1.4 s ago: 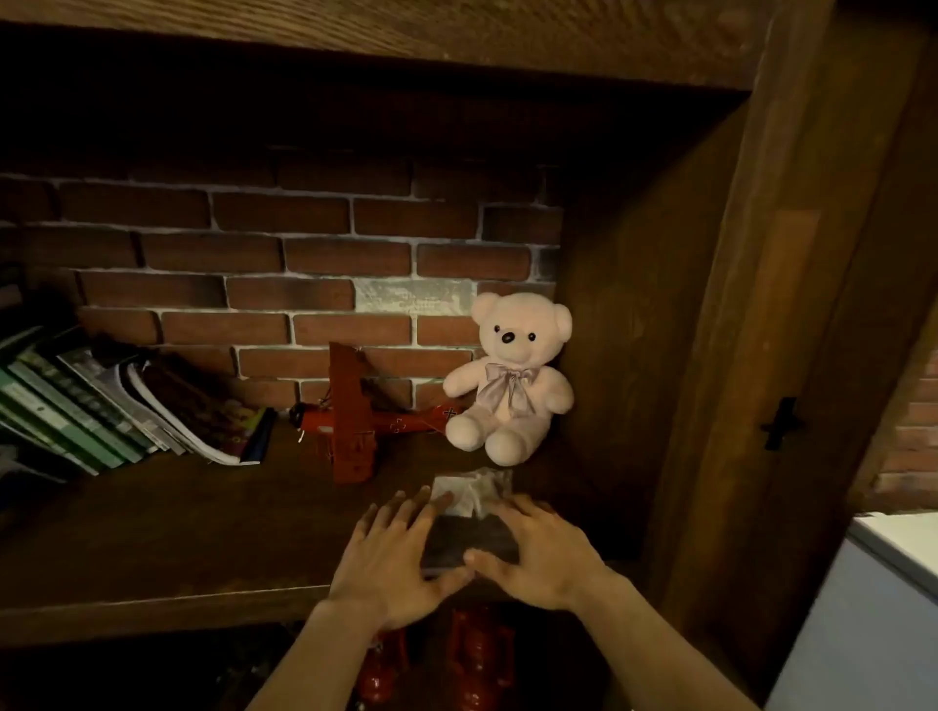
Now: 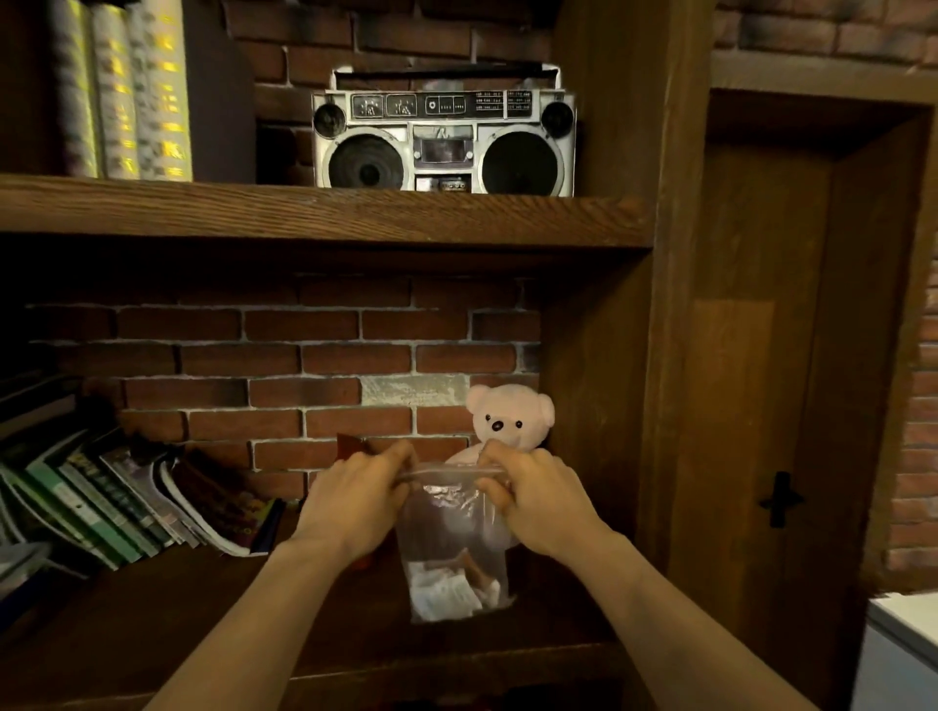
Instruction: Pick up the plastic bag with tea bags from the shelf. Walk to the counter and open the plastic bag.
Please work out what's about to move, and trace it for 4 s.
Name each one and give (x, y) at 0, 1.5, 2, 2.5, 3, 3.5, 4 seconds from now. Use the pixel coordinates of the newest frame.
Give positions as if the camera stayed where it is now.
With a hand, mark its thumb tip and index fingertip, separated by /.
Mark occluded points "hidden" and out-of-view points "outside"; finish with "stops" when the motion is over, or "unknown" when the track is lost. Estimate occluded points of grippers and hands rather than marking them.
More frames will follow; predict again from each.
clear plastic zip bag: (454, 542) outside outside outside outside hidden hidden
bunch of white and orange tea bags: (454, 588) outside outside outside outside hidden hidden
left hand: (415, 481)/(413, 473) (383, 624)/(382, 615) outside outside outside unknown
right hand: (479, 474)/(483, 472) (484, 609)/(483, 612) outside outside outside unknown

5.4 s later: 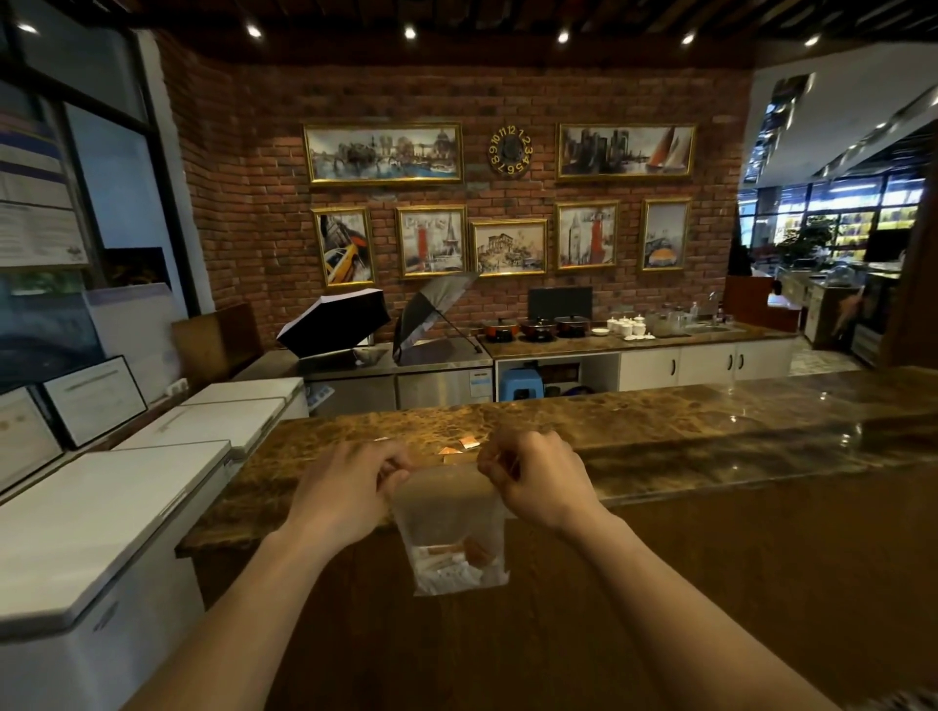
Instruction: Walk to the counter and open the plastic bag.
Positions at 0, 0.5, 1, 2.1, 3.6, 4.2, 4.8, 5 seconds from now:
clear plastic zip bag: (453, 529) (462, 517) (419, 430) (444, 397) (421, 385) (422, 390) (431, 395) (423, 396)
bunch of white and orange tea bags: (456, 567) (461, 556) (420, 449) (449, 410) (421, 402) (419, 407) (433, 407) (427, 408)
left hand: (406, 470)/(414, 463) (424, 455)/(428, 450) (393, 399)/(397, 397) (429, 375)/(435, 373) (427, 368)/(428, 370) (422, 366)/(425, 370) (420, 371)/(422, 374) (399, 370)/(399, 375)
right hand: (482, 462)/(478, 460) (486, 450)/(482, 448) (441, 397)/(436, 395) (448, 371)/(449, 371) (426, 360)/(421, 366) (428, 366)/(423, 370) (429, 373)/(423, 380) (441, 374)/(434, 380)

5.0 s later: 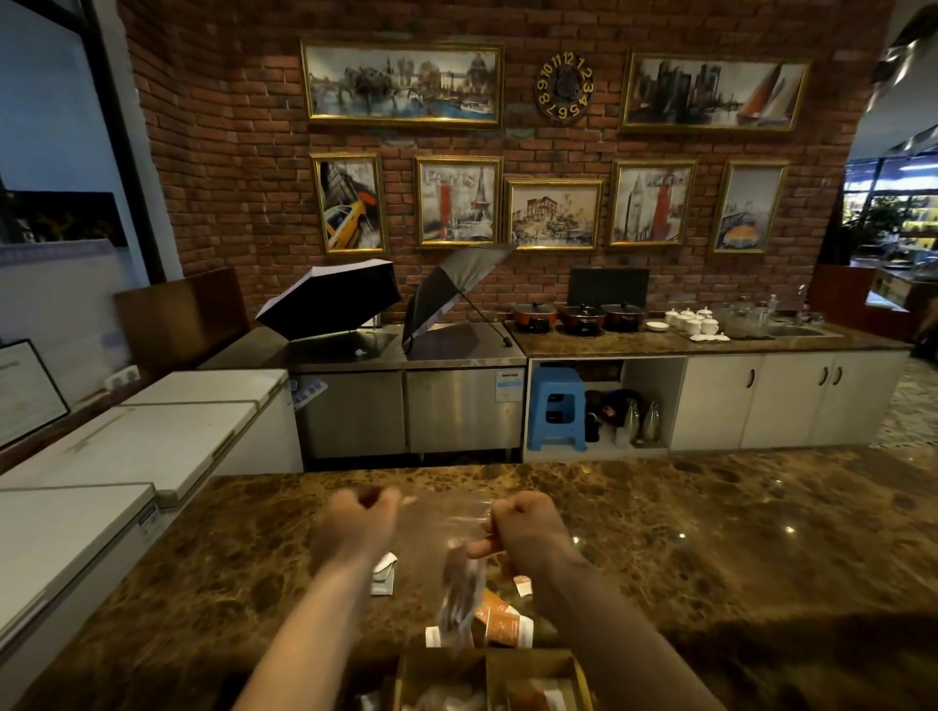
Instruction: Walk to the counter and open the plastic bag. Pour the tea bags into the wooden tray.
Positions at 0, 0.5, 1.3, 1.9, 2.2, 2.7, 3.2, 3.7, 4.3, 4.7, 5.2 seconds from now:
clear plastic zip bag: (450, 564) (432, 560) (453, 494) (455, 613) (457, 650) (452, 651) (455, 644) (470, 602) (554, 635) (551, 589) (579, 546)
bunch of white and orange tea bags: (459, 604) (418, 607) (509, 531) (503, 570) (491, 608) (486, 622) (459, 671) (460, 691) (543, 700) (542, 703) (548, 688)
left hand: (396, 485)/(396, 495) (408, 491)/(411, 495) (375, 478)/(398, 481) (463, 537)/(452, 495) (461, 583)/(460, 566) (454, 595)/(449, 594) (451, 575)/(451, 577) (466, 544)/(468, 533) (518, 598)/(522, 577) (527, 626)/(522, 561) (526, 532)/(518, 507)
right hand: (494, 506)/(479, 525) (503, 518)/(489, 542) (509, 549)/(499, 530) (506, 572)/(502, 557) (495, 594)/(481, 566) (481, 589)/(479, 581) (479, 563)/(477, 569) (498, 530)/(494, 538) (567, 565)/(565, 572) (573, 522)/(569, 528) (642, 501)/(636, 513)

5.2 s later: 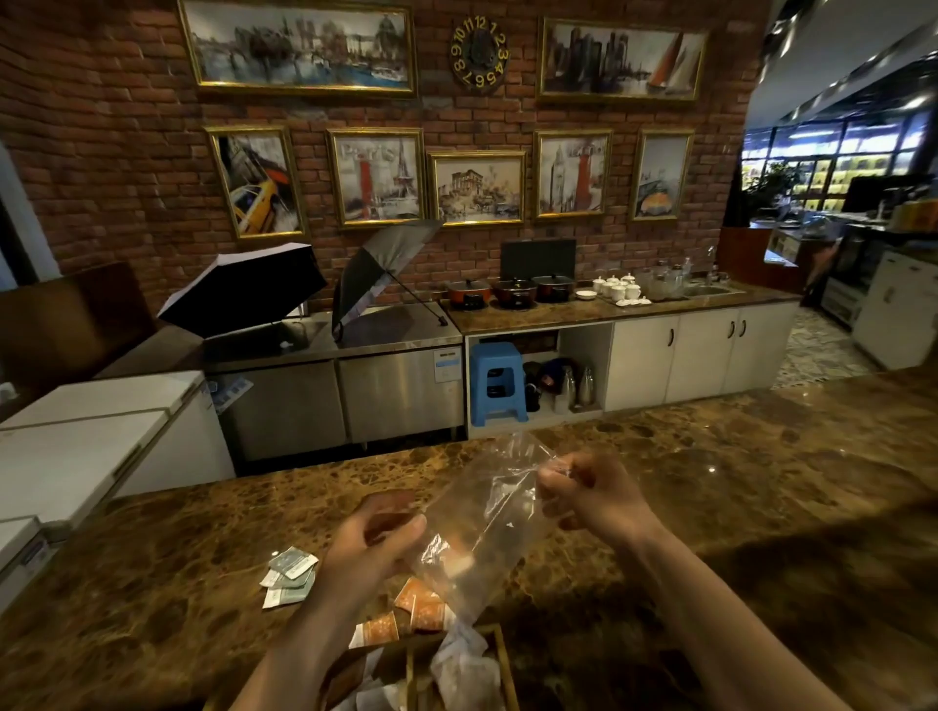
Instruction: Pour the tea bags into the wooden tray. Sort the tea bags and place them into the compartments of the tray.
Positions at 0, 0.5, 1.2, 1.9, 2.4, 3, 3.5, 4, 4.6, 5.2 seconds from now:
clear plastic zip bag: (485, 525) (589, 522) (653, 634) (654, 644) (687, 634) stops
bunch of white and orange tea bags: (463, 674) (463, 674) (463, 674) (463, 674) (463, 674) (415, 706) outside (420, 710) outside outside
left hand: (426, 520)/(419, 494) (553, 526)/(532, 474) (646, 654)/(641, 591) (635, 656)/(629, 590) (413, 620)/(419, 586) (352, 683)/(357, 660) (381, 696)/(376, 682) (378, 705)/(379, 685) (368, 674)/(372, 660) (383, 698)/(388, 681)
right hand: (542, 471)/(537, 484) (652, 496)/(685, 463) (722, 630)/(715, 572) (707, 650)/(687, 607) (507, 634)/(497, 594) (460, 664)/(441, 624) outside/(443, 687) (471, 681)/(447, 654) (464, 705)/(444, 666) (459, 661)/(442, 642)

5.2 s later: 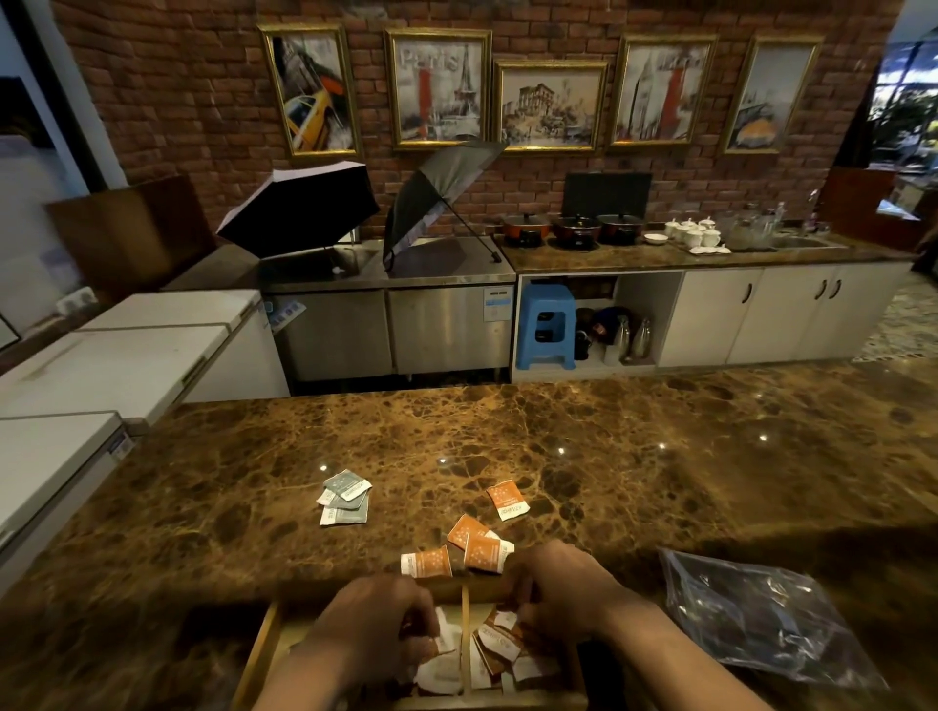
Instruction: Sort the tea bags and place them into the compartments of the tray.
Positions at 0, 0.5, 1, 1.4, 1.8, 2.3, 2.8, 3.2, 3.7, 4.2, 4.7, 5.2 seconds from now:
orange tea bag packet: (427, 563) (433, 563) (437, 548) (475, 534) (477, 519) (430, 520) (432, 637) (441, 645) (424, 643) stops
orange tea bag packet: (466, 531) (466, 531) (466, 531) (487, 527) (485, 512) (443, 513) (441, 644) (445, 647) hidden hidden hidden hidden
orange tea bag packet: (488, 553) (485, 552) (509, 504) (500, 501) (518, 494) (515, 504) (507, 629) (493, 631) (512, 631) hidden hidden hidden
orange tea bag packet: (507, 500) (507, 500) (507, 500) (499, 490) (507, 488) (501, 520) (519, 654) (497, 648) hidden hidden hidden hidden
grey-green tea bag packet: (347, 485) (347, 485) (347, 485) (347, 485) (347, 485) (347, 485) (347, 485) (347, 485) (347, 485) (354, 490) (308, 515) (278, 518)
left hand: (441, 634)/(446, 618) (425, 541)/(432, 534) (432, 543)/(431, 531) (478, 528)/(479, 511) (477, 520)/(478, 494) (442, 527)/(432, 487) (439, 648)/(425, 606) (449, 661)/(454, 643) (382, 553)/(383, 546) (334, 495)/(359, 462) (298, 501)/(304, 489) (277, 511)/(268, 497)
right hand: (518, 608)/(500, 587) (490, 540)/(488, 514) (504, 494)/(513, 492) (500, 499)/(505, 484) (514, 499)/(518, 485) (507, 513)/(502, 484) (509, 582)/(502, 557) (508, 636)/(488, 621) (456, 562)/(449, 552) (387, 524)/(388, 514) (346, 509)/(344, 507) (341, 497)/(349, 483)

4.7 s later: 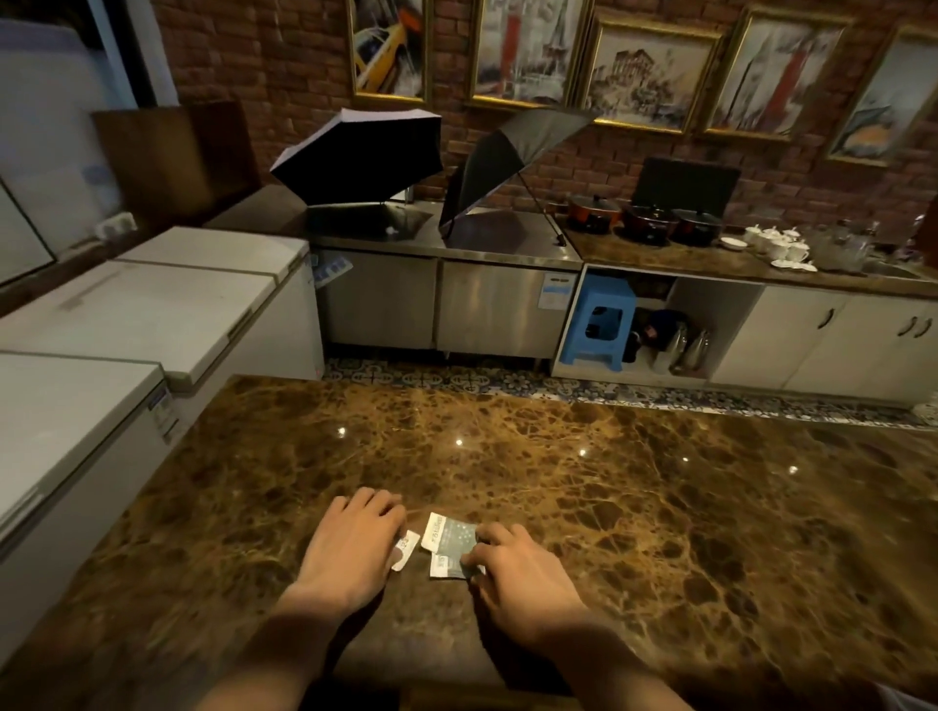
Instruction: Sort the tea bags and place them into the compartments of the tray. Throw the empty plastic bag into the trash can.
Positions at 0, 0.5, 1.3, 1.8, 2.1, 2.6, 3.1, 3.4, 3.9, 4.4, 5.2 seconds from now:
clear plastic zip bag: (909, 701) (909, 701) (909, 701) (909, 701) (909, 701) (909, 701) (909, 701) (909, 701) outside outside outside
grey-green tea bag packet: (403, 550) (372, 553) (422, 597) outside hidden hidden hidden hidden hidden hidden hidden
pair of grey-green tea bag packets: (450, 547) (448, 548) (511, 593) outside outside hidden hidden hidden hidden hidden hidden
left hand: (404, 541)/(409, 524) (381, 554)/(373, 537) (413, 602)/(424, 581) outside outside/(447, 700) (613, 689)/(564, 571) outside/(884, 595) outside outside outside outside
right hand: (472, 567)/(461, 557) (458, 544)/(464, 523) (522, 595)/(518, 564) (532, 686)/(506, 635) outside/(467, 695) (688, 700)/(673, 621) outside outside outside outside outside

